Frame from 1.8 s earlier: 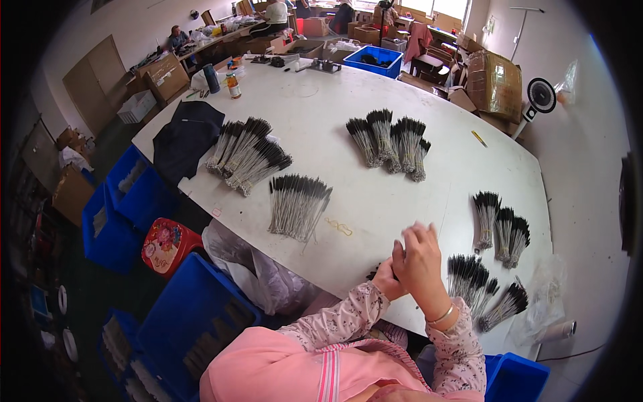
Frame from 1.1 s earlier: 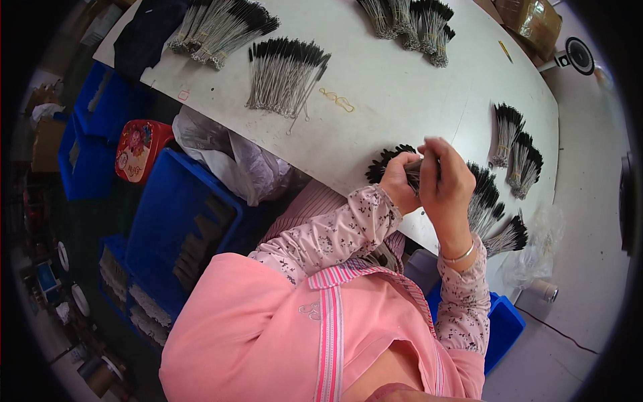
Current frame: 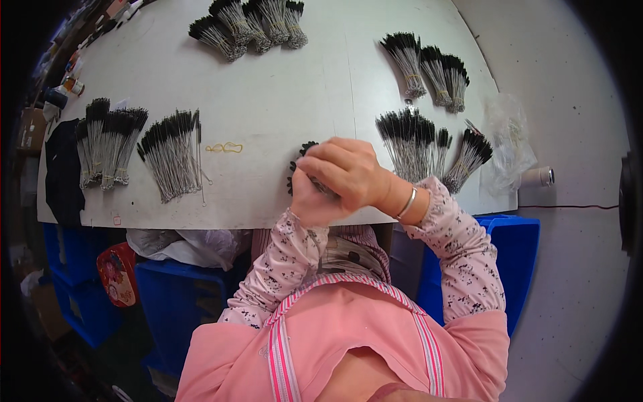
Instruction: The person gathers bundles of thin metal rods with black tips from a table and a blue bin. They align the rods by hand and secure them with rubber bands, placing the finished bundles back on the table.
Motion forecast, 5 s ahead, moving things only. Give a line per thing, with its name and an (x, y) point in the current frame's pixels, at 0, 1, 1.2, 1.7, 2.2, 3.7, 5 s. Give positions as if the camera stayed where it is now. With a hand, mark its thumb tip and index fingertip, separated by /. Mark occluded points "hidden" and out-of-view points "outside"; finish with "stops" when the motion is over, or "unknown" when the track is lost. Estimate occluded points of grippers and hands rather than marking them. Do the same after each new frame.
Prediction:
bundle of black-tipped metal rods: (315, 177) (330, 150) (318, 199) (282, 231) (229, 233) (276, 224) (258, 207)
yellow rubber band: (232, 148) (232, 148) (232, 148) (232, 148) (247, 137) hidden (270, 178)
left hand: (305, 149)/(321, 140) (290, 164)/(308, 174) (275, 170)/(276, 149) (291, 223)/(290, 214) (236, 223)/(233, 207) (288, 243)/(275, 211) (266, 220)/(253, 197)
right hand: (305, 202)/(307, 158) (337, 94)/(342, 92) (312, 124)/(313, 123) (226, 163)/(229, 173) (248, 140)/(248, 137) (265, 245)/(240, 193) (258, 211)/(256, 159)

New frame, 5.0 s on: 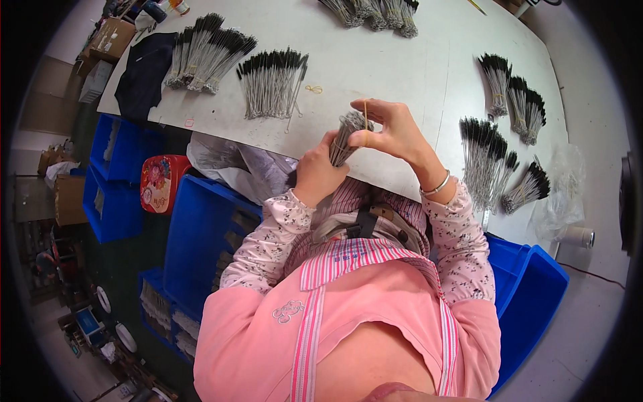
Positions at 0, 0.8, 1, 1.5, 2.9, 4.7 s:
bundle of black-tipped metal rods: (340, 149) (334, 151) (334, 148) (358, 138) (365, 151) (413, 94)
yellow rubber band: (366, 121) (336, 139) (333, 130) (359, 111) (369, 145) hidden
left hand: (342, 163)/(339, 138) (353, 161)/(348, 133) (355, 158)/(349, 120) (379, 136)/(364, 108) (369, 169)/(363, 145) (333, 156)/(309, 129)
right hand: (348, 140)/(357, 103) (364, 172)/(369, 161) (373, 155)/(373, 128) (395, 99)/(411, 71) (396, 86)/(385, 95) (426, 57)/(431, 59)

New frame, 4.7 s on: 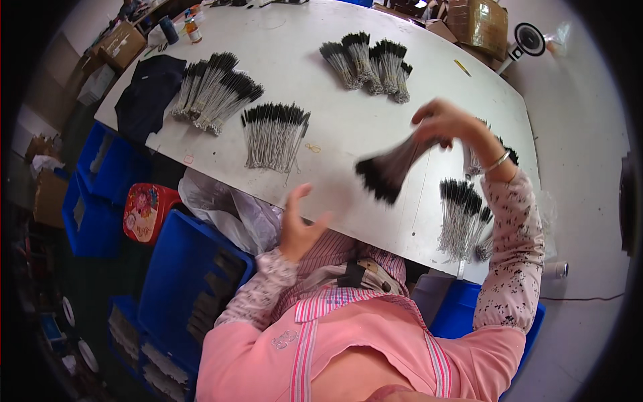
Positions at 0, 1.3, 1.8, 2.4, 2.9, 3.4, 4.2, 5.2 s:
bundle of black-tipped metal rods: hidden (219, 290) (219, 290) (221, 289) (192, 295) (293, 212) (352, 197) (358, 205)
left hand: (324, 215)/(303, 188) (205, 328)/(202, 329) (214, 280)/(209, 284) (225, 280)/(217, 286) (227, 286)/(212, 289) (304, 252)/(308, 245) (355, 233)/(353, 220) (351, 231)/(343, 217)
right hand: (413, 129)/(416, 129) (403, 139)/(404, 139) (411, 163)/(411, 162) (406, 176)/(407, 175) (336, 207)/(334, 207) (308, 212)/(300, 205) (371, 198)/(364, 203) (370, 204)/(367, 209)

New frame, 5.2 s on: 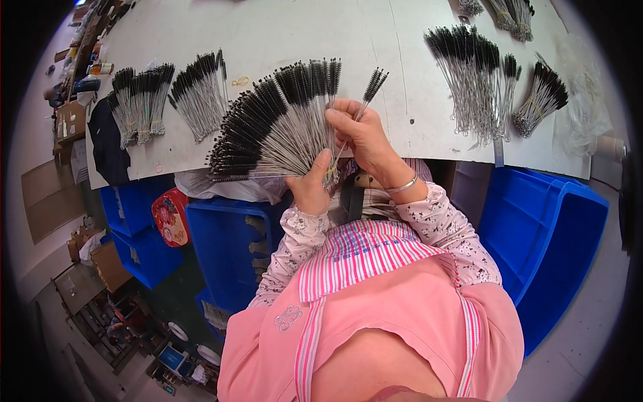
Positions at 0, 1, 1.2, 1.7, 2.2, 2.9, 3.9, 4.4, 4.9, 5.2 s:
bundle of black-tipped metal rods: (291, 133) (303, 125) (305, 123) (305, 120) (307, 121) (311, 122) (308, 126) stops
left hand: (325, 152)/(312, 136) (323, 147)/(316, 129) (317, 146)/(315, 130) (315, 147)/(316, 132) (314, 147)/(321, 137) (315, 146)/(319, 132) (320, 145)/(320, 125) (319, 144)/(320, 122) (316, 141)/(313, 120) (313, 141)/(315, 123)
right hand: (333, 108)/(333, 115) (343, 108)/(344, 109) (344, 107)/(348, 110) (339, 104)/(341, 108) (337, 105)/(337, 109) (339, 107)/(332, 103) (340, 104)/(333, 104) (338, 106)/(332, 107) (338, 106)/(330, 105) (337, 103)/(327, 103)

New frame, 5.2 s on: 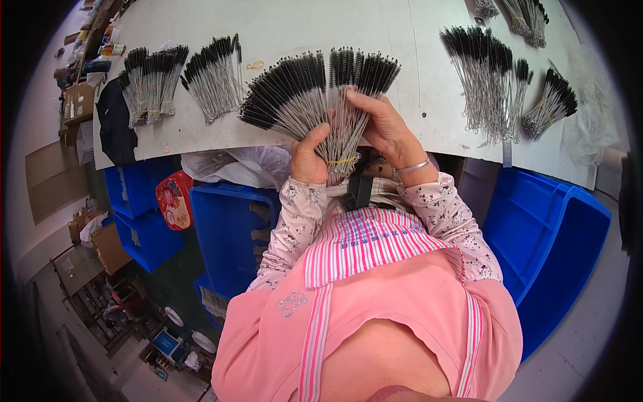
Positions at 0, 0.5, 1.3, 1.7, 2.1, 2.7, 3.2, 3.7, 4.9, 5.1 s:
bundle of black-tipped metal rods: (323, 112) (323, 111) (329, 113) (330, 113) (329, 111) (334, 112) (335, 113) (335, 110) (341, 114) (342, 113)
left hand: (325, 127)/(327, 110) (323, 126)/(327, 112) (321, 123)/(327, 111) (329, 124)/(325, 105) (327, 122)/(327, 105) (336, 123)/(331, 106) (340, 122)/(336, 105) (336, 124)/(330, 103) (331, 118)/(332, 103) (328, 118)/(326, 105)
right hand: (351, 92)/(341, 92) (348, 93)/(343, 93) (356, 92)/(347, 91) (361, 90)/(338, 87) (368, 87)/(344, 84) (372, 85)/(354, 87) (381, 86)/(346, 89) (380, 82)/(348, 84) (392, 75)/(351, 77) (395, 76)/(356, 76)

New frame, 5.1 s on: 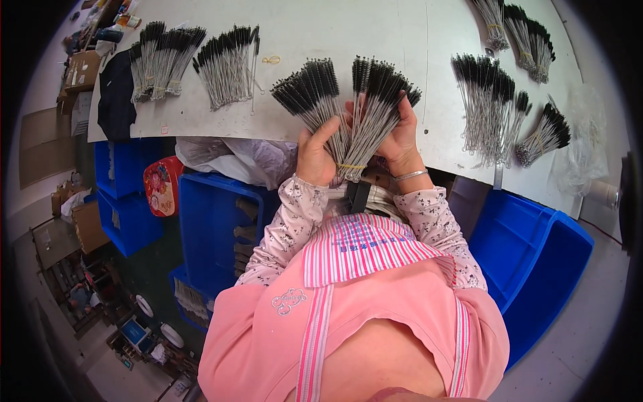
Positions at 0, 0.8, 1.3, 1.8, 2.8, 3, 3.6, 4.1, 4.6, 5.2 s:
bundle of black-tipped metal rods: (351, 119) (350, 118) (353, 121) (355, 121) (356, 119) (353, 118) (359, 107) stops
left hand: (337, 122)/(336, 109) (336, 123)/(339, 108) (338, 124)/(338, 107) (349, 123)/(346, 104) (336, 118)/(336, 100) (338, 118)/(334, 101) (338, 109)/(337, 94) (351, 108)/(343, 92) (346, 104)/(351, 91) (345, 103)/(347, 90)
right hand: (404, 91)/(369, 86) (412, 91)/(362, 89) (415, 93)/(365, 91) (412, 92)/(375, 83) (413, 91)/(380, 82) (412, 92)/(380, 82) (419, 84)/(410, 78) (367, 89)/(373, 73) (369, 87)/(367, 80) (362, 87)/(372, 89)

